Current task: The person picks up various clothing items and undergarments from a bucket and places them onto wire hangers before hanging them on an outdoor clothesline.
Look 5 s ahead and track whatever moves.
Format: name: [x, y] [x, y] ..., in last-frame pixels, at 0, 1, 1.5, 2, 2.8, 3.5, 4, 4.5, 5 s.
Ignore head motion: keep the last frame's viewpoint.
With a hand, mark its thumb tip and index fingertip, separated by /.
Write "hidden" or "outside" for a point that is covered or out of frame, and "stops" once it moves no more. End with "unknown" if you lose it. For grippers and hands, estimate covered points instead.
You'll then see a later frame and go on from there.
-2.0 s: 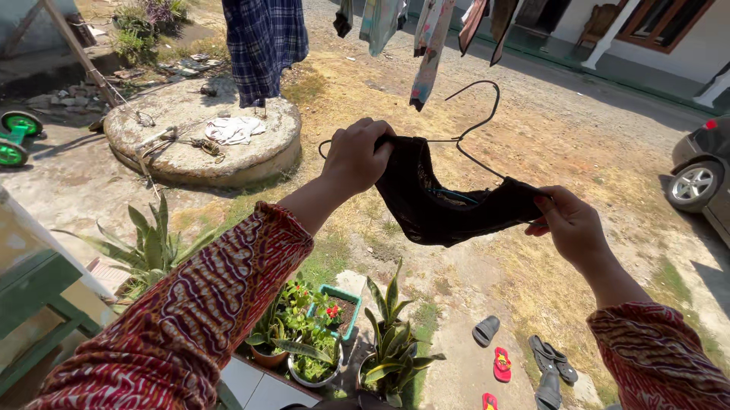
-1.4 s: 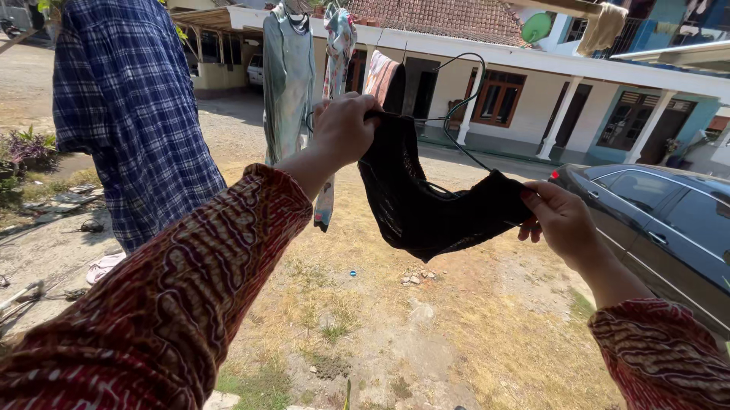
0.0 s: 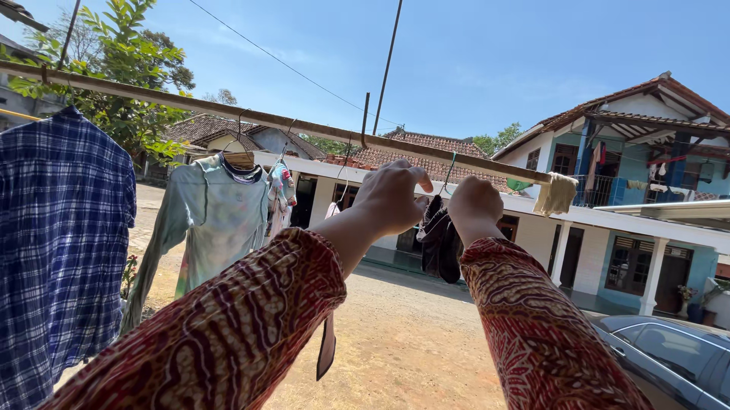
right hand: [460, 196]/[467, 198] outside unknown

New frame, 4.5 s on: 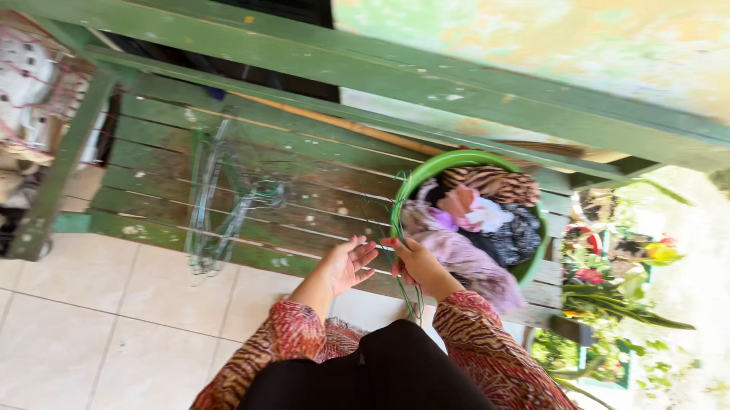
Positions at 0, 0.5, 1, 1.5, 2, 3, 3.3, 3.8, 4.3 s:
green wire hanger: [401, 245] [402, 245] [332, 212] [395, 235] [563, 285] [534, 228] [508, 253] [575, 176] [541, 192]
pink leaf-print dress: [459, 253] [459, 253] [459, 253] [459, 253] [451, 254] [498, 258] [492, 282] [487, 229] [468, 245]
left hand: [354, 236]/[363, 239] [394, 259]/[384, 253] [332, 231]/[321, 220] [375, 248]/[369, 233] [488, 273]/[501, 261] [515, 262]/[519, 235] [448, 233]/[451, 234] [526, 251]/[510, 236] [454, 244]/[462, 243]
right hand: [395, 244]/[383, 244] [436, 245]/[428, 240] [377, 253]/[381, 224] [408, 256]/[387, 246] [536, 288]/[520, 274] [521, 256]/[486, 250] [560, 328]/[518, 268] [542, 226]/[530, 207] [531, 235]/[532, 219]

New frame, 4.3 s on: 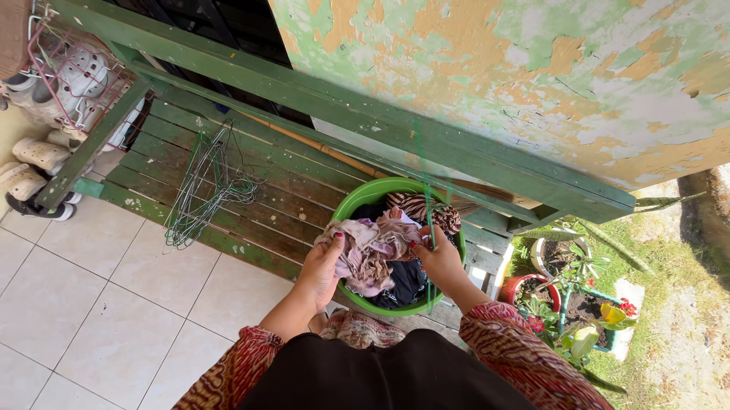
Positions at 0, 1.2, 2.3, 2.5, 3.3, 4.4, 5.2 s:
green wire hanger: [429, 211] [389, 189] [422, 238] [407, 234] [462, 246] [377, 195] [383, 216]
pink leaf-print dress: [370, 248] [358, 238] [356, 256] [367, 261] [422, 277] [398, 250] [401, 272]
left hand: [338, 235]/[350, 238] [337, 236]/[343, 221] [327, 223]/[335, 187] [357, 232]/[372, 204] [448, 206]/[439, 224] [381, 192]/[373, 188] [395, 203]/[384, 211]
right hand: [416, 245]/[422, 233] [391, 235]/[402, 223] [459, 268]/[473, 286] [439, 263]/[446, 265] [417, 279]/[428, 242] [477, 273]/[473, 248] [440, 248]/[445, 246]

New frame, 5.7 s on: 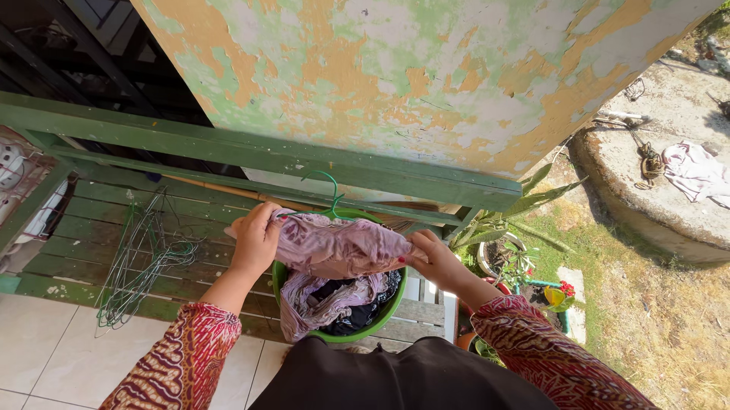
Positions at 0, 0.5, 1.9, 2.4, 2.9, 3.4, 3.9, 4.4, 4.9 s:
green wire hanger: [333, 216] [349, 196] hidden hidden hidden hidden hidden hidden hidden
pink leaf-print dress: [336, 253] [341, 247] outside hidden hidden hidden hidden hidden hidden
left hand: [283, 218]/[281, 212] [301, 197]/[290, 180] outside unknown
right hand: [401, 257]/[402, 241] [421, 258]/[420, 255] outside unknown

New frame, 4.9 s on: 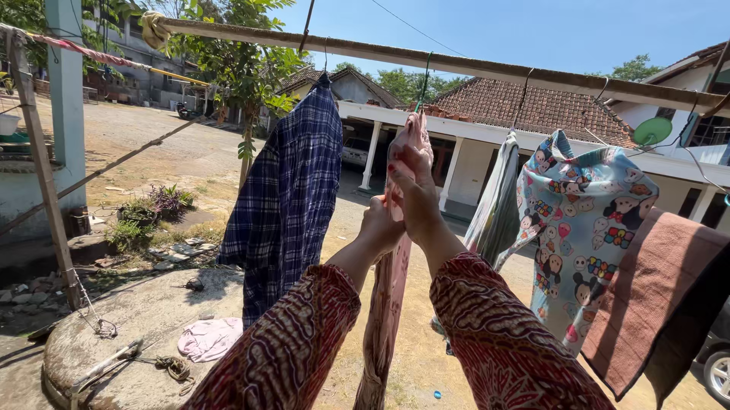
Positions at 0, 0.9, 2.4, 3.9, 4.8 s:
pink leaf-print dress: [391, 262] [392, 264] [373, 363] outside outside
left hand: [414, 220]/[386, 205] [391, 310]/[382, 286] outside outside unknown
right hand: [397, 172]/[405, 152] [406, 274]/[406, 287] outside unknown

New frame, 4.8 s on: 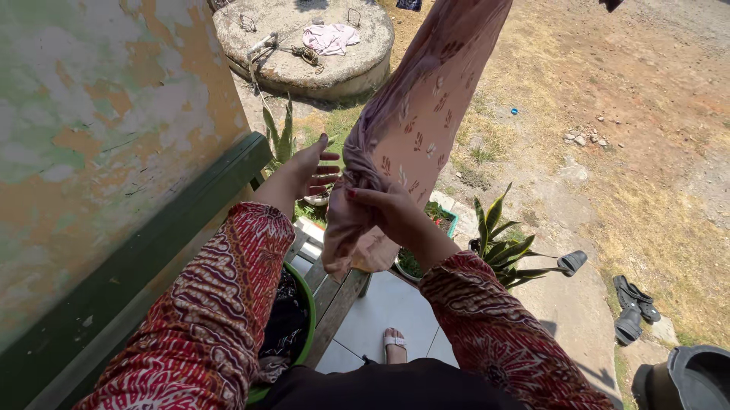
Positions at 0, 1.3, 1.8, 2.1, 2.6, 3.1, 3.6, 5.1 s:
pink leaf-print dress: [405, 131] [427, 159] stops
thin gray wire hanger: hidden hidden hidden hidden outside outside [249, 295] [228, 256]
pale lavender-white underwear: hidden [237, 301] [237, 301] [237, 301] [237, 301] [237, 301] [237, 301] [234, 324]
left hand: [324, 136]/[341, 159] [334, 204]/[330, 201] [243, 344]/[241, 340] outside outside outside [242, 358]/[245, 360] [221, 348]/[217, 347]
right hand: [362, 196]/[355, 179] [327, 193]/[316, 200] [250, 329]/[251, 334] outside outside outside [273, 308]/[267, 315] [245, 287]/[248, 284]

